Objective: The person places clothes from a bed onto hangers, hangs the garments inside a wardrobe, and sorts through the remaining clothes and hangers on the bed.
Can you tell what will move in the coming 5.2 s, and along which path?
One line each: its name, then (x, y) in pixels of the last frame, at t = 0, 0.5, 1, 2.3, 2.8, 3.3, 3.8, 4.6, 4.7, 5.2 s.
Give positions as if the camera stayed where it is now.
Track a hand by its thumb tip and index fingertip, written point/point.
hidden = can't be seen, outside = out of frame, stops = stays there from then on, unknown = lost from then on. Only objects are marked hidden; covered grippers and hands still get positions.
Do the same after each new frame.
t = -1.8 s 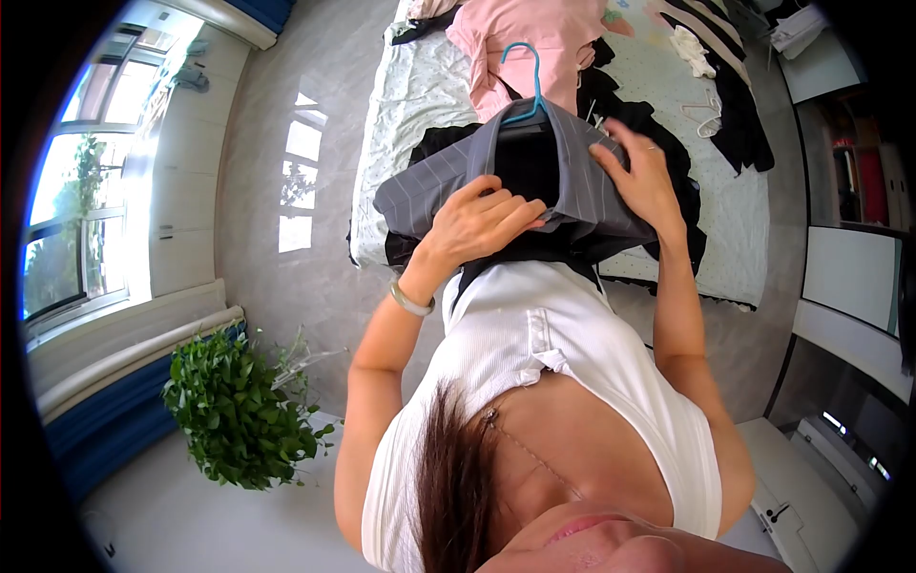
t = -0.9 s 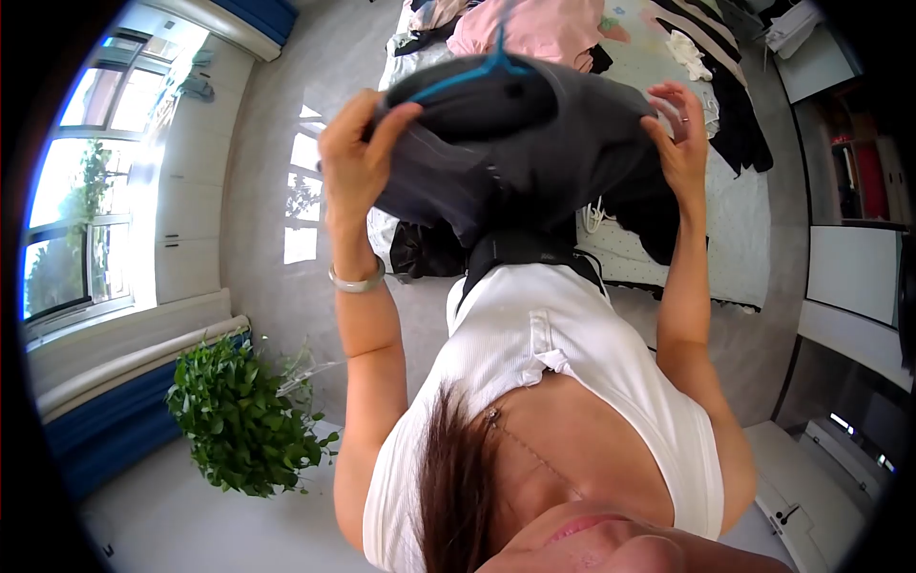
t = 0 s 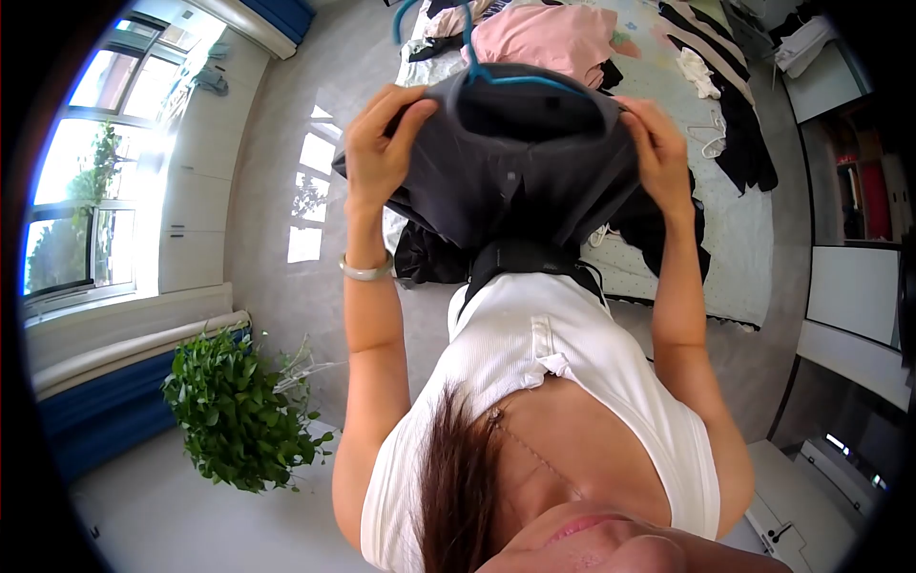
gray pinstriped shirt: (512, 172) (548, 175) (569, 173) (540, 233) (525, 224) (521, 219) (523, 234) (474, 214) (490, 228) (532, 259)
blue plastic hanger: (478, 73) (579, 62) (626, 75) (591, 283) (558, 272) (547, 268) (549, 291) (541, 214) (525, 204) (482, 287)
black buttoned garment: (429, 255) (429, 255) (429, 255) (429, 255) (429, 255) (437, 113) (434, 126) (413, 184) (431, 189) (462, 217)
left hand: (440, 107)/(435, 97) (463, 103)/(461, 92) (480, 107)/(473, 96) (498, 236)/(500, 224) (476, 189)/(457, 172) (466, 180)/(462, 179) (465, 192)/(462, 187) (397, 157)/(400, 150) (425, 180)/(426, 166) (435, 258)/(421, 237)
right hand: (620, 118)/(614, 102) (644, 103)/(646, 89) (683, 120)/(686, 109) (624, 282)/(629, 273) (594, 271)/(599, 262) (584, 267)/(589, 260) (584, 293)/(589, 280) (585, 253)/(588, 244) (568, 251)/(571, 242) (569, 251)/(561, 236)

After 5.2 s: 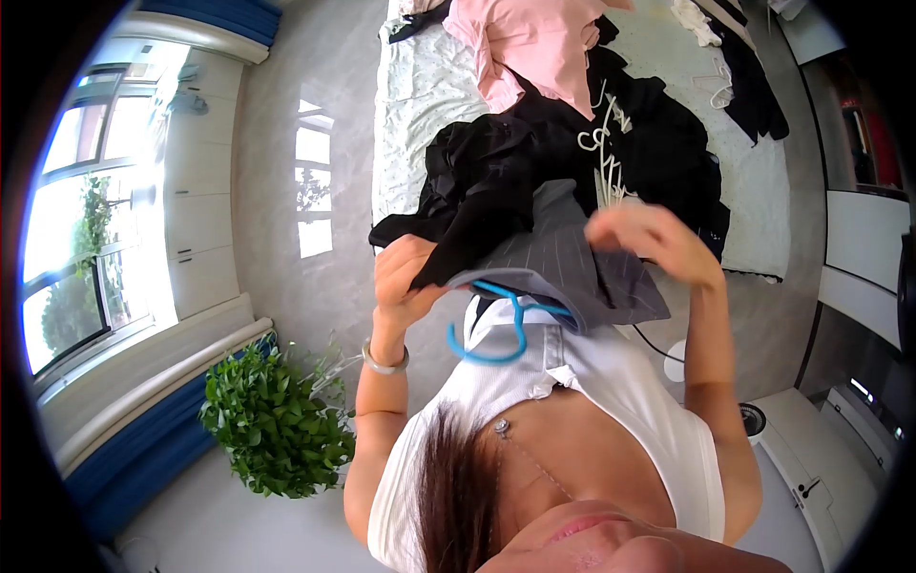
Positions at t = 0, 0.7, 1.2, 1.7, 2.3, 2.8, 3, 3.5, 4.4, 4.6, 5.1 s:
gray pinstriped shirt: (565, 269) (527, 207) (488, 200) (516, 242) (522, 295) hidden hidden hidden hidden hidden (603, 183)
blue plastic hanger: (517, 305) (425, 187) (432, 114) (602, 117) (698, 110) (650, 118) (627, 158) (606, 172) (608, 185) (607, 167) (516, 124)
black buttoned garment: (479, 215) (572, 133) (580, 119) (431, 176) (521, 189) (577, 212) (605, 225) (602, 228) (613, 225) (612, 228) (535, 247)
left hand: (462, 279)/(444, 261) (387, 233)/(368, 231) (395, 165)/(364, 167) (412, 151)/(399, 133) (415, 128)/(415, 109) (479, 181)/(504, 166) (554, 207)/(592, 198) (538, 208)/(536, 207) (558, 215)/(554, 209) (559, 233)/(559, 216) (572, 251)/(574, 224)
right hand: (603, 256)/(592, 237) (668, 128)/(669, 135) (573, 218)/(596, 218) (671, 19)/(672, 103) unknown

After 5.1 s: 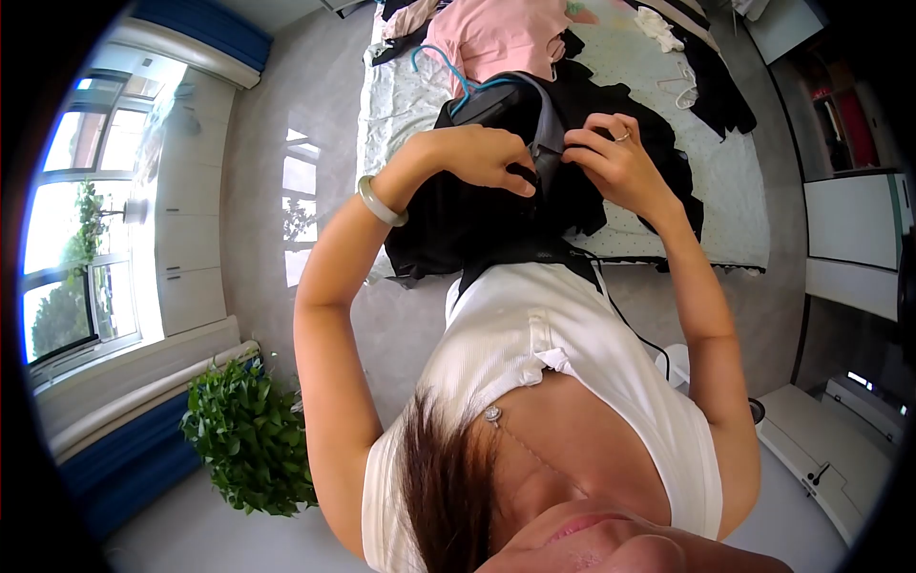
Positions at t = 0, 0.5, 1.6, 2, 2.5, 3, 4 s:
gray pinstriped shirt: (548, 136) (533, 136) (546, 162) (544, 171) (541, 166) stops
blue plastic hanger: (467, 92) (450, 101) (488, 131) (489, 139) (470, 132) (464, 132) (475, 128)
black buttoned garment: (494, 208) (476, 211) (484, 237) (482, 237) (474, 247) (457, 266) (482, 235)
left hand: (524, 197)/(527, 180) (498, 191)/(513, 185) (523, 217)/(529, 216) (528, 209)/(532, 205) (529, 212)/(526, 210) (529, 215)/(518, 216) (525, 199)/(521, 198)
right hand: (592, 162)/(574, 155) (585, 151)/(576, 142) (557, 205)/(548, 195) (562, 215)/(553, 205) (552, 210)/(548, 200) (547, 210)/(544, 197) (570, 193)/(560, 186)

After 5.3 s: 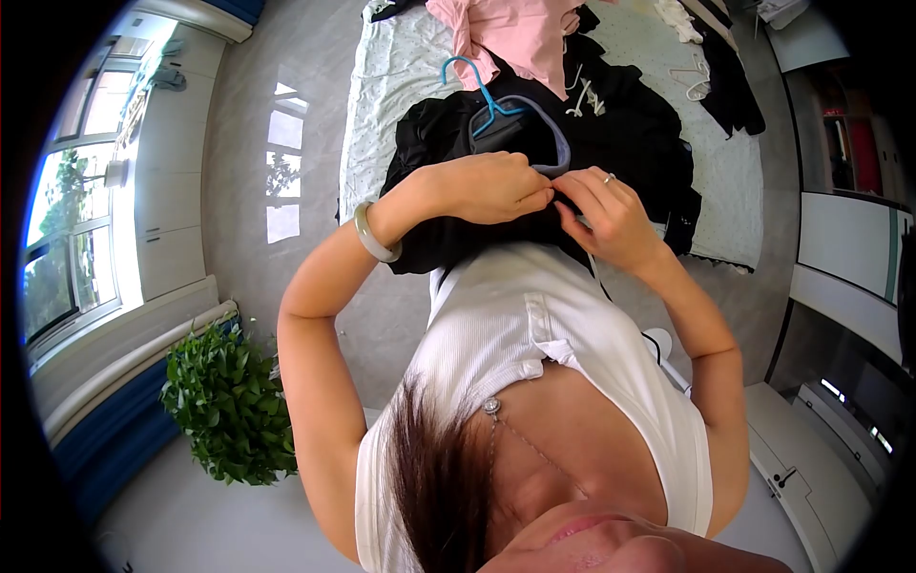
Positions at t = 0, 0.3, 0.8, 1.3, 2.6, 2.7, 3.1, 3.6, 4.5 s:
gray pinstriped shirt: (560, 155) (564, 159) (559, 156) (553, 158) (558, 152) (556, 157) (589, 213) (603, 121) (522, 120)
blue plastic hanger: (492, 106) (506, 121) (519, 133) (517, 139) (533, 130) (533, 132) (548, 127) (570, 71) (523, 47)
black buttoned garment: (487, 232) (485, 233) (490, 239) (490, 242) (503, 239) (503, 238) (508, 173) (486, 120) (521, 165)
left hand: (550, 198)/(528, 202) (546, 204)/(533, 207) (540, 224)/(546, 216) (550, 230)/(536, 215) (562, 234)/(548, 216) (562, 234)/(548, 215) (567, 260)/(545, 240) (536, 177)/(538, 160) (418, 96)/(403, 98)
right hand: (568, 205)/(565, 185) (568, 210)/(561, 191) (568, 217)/(563, 204) (567, 210)/(562, 208) (580, 219)/(576, 214) (579, 217)/(573, 216) (559, 85)/(543, 89) (589, 11)/(562, 40) (668, 77)/(662, 47)

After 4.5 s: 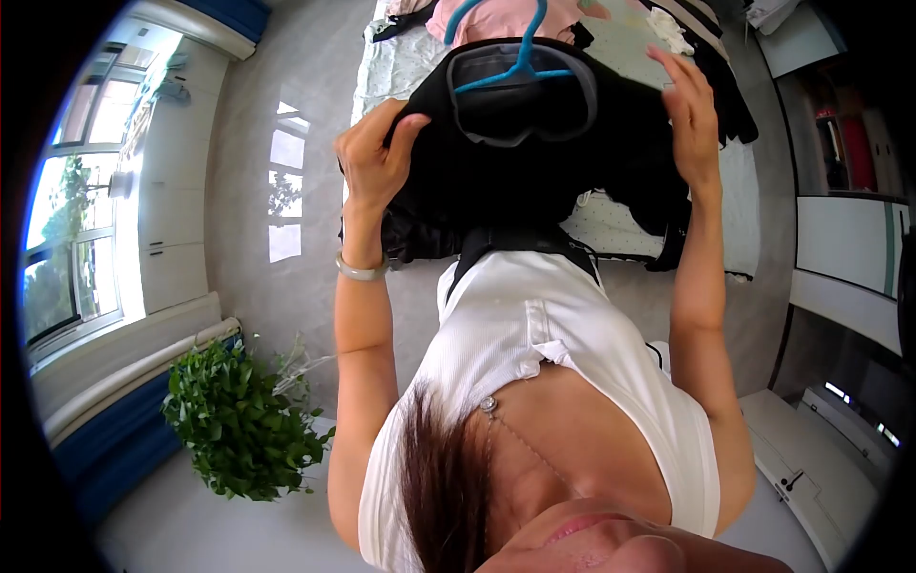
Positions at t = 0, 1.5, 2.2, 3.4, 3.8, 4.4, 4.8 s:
gray pinstriped shirt: (522, 136) (629, 129) (700, 275) (605, 256) (612, 261) (604, 232) (577, 192)
blue plastic hanger: (522, 67) (633, 69) (709, 293) (615, 277) (619, 282) (605, 252) (588, 204)
black buttoned garment: (522, 179) (559, 155) (564, 236) (530, 228) (533, 232) (532, 226) (512, 212)
black jacket: (415, 236) (415, 236) (447, 165) (428, 175) (341, 104) (415, 158) (403, 143)
left hand: (425, 114)/(411, 116) (522, 122)/(505, 84) (438, 156)/(432, 155) (382, 169)/(380, 181) (251, 72)/(280, 58) (380, 135)/(379, 135) (345, 126)/(342, 115)
right hand: (657, 90)/(651, 62) (686, 141)/(689, 124) (725, 269)/(733, 267) (663, 262)/(661, 246) (669, 273)/(667, 253) (662, 260)/(661, 237) (647, 229)/(649, 212)

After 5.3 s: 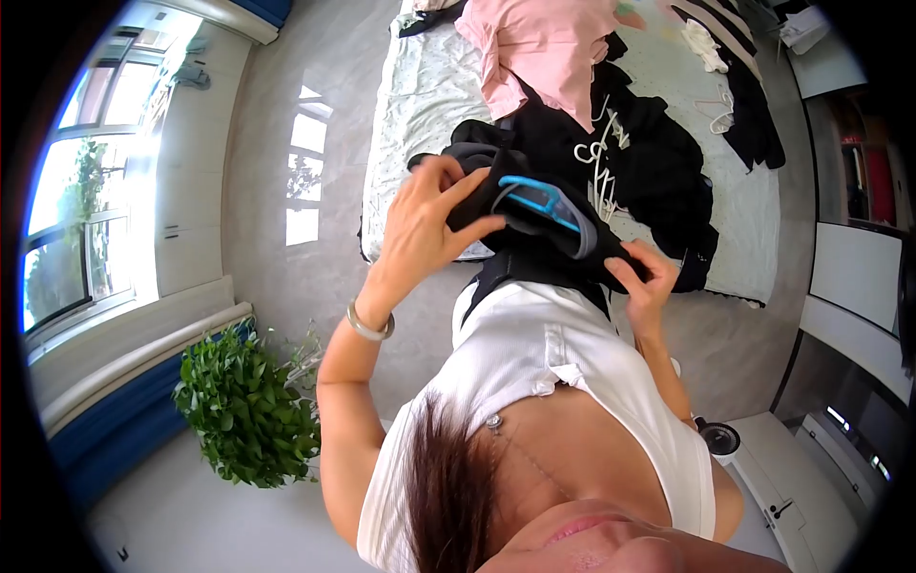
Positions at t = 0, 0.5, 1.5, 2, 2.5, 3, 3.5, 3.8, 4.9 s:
gray pinstriped shirt: (565, 241) (571, 321) (555, 348) (539, 341) (450, 210) (465, 159) (521, 157) (525, 152) (630, 204)
blue plastic hanger: (547, 208) (565, 344) (547, 371) (522, 369) (393, 228) (409, 172) (464, 157) (459, 147) (646, 103)
black buttoned garment: (537, 255) (584, 291) (575, 300) (572, 297) (513, 254) (482, 238) (499, 237) (489, 233) (610, 263)
black jacket: (472, 158) (488, 222) (484, 247) (477, 246) (551, 181) (558, 186) (591, 180) (604, 198) (487, 228)
left hand: (490, 210)/(476, 173) (508, 307)/(479, 280) (480, 343)/(435, 324) (458, 345)/(410, 323) (365, 271)/(331, 286) (385, 220)/(352, 236) (417, 194)/(382, 206) (417, 179)/(381, 190) (555, 210)/(548, 196)
right hand: (609, 261)/(616, 250) (565, 249)/(561, 244) (528, 177)/(525, 169) (545, 162)/(540, 134) (632, 135)/(633, 107) (568, 267)/(580, 259) (561, 208)/(596, 208) (543, 227)/(570, 237) outside/(719, 65)

